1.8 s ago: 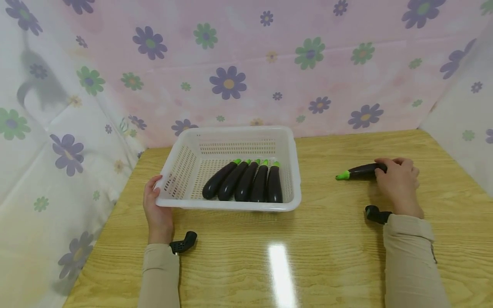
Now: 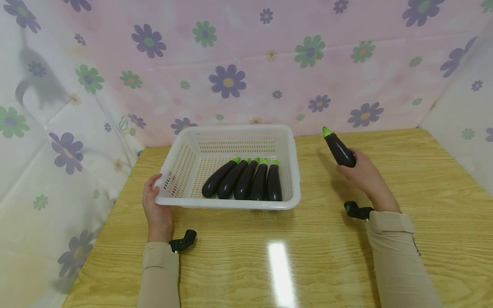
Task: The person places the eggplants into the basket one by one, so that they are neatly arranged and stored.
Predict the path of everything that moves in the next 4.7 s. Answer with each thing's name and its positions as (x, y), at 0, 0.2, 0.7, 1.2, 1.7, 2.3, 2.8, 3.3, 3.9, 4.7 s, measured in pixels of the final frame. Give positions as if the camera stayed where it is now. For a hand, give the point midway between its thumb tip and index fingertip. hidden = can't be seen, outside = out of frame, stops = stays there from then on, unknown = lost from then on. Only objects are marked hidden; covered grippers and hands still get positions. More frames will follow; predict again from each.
dark purple eggplant with green stem: (340, 150) (339, 144) (331, 140) (315, 143) (301, 148) (278, 153) (251, 149) (231, 147) (222, 140) (209, 146)
right hand: (348, 156) (347, 151) (340, 137) (325, 141) (306, 147) (284, 157) (260, 154) (240, 150) (230, 144) (210, 135)

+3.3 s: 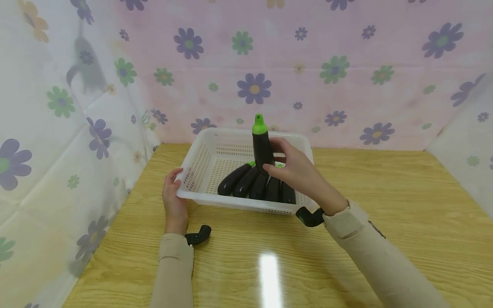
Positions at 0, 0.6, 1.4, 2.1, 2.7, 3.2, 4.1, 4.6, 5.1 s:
dark purple eggplant with green stem: (263, 148) (252, 141) (236, 146) (229, 159) (220, 170) (216, 178) stops
right hand: (269, 152) (258, 146) (236, 136) (230, 149) (221, 159) (214, 168) (213, 170) (217, 162) (234, 162)

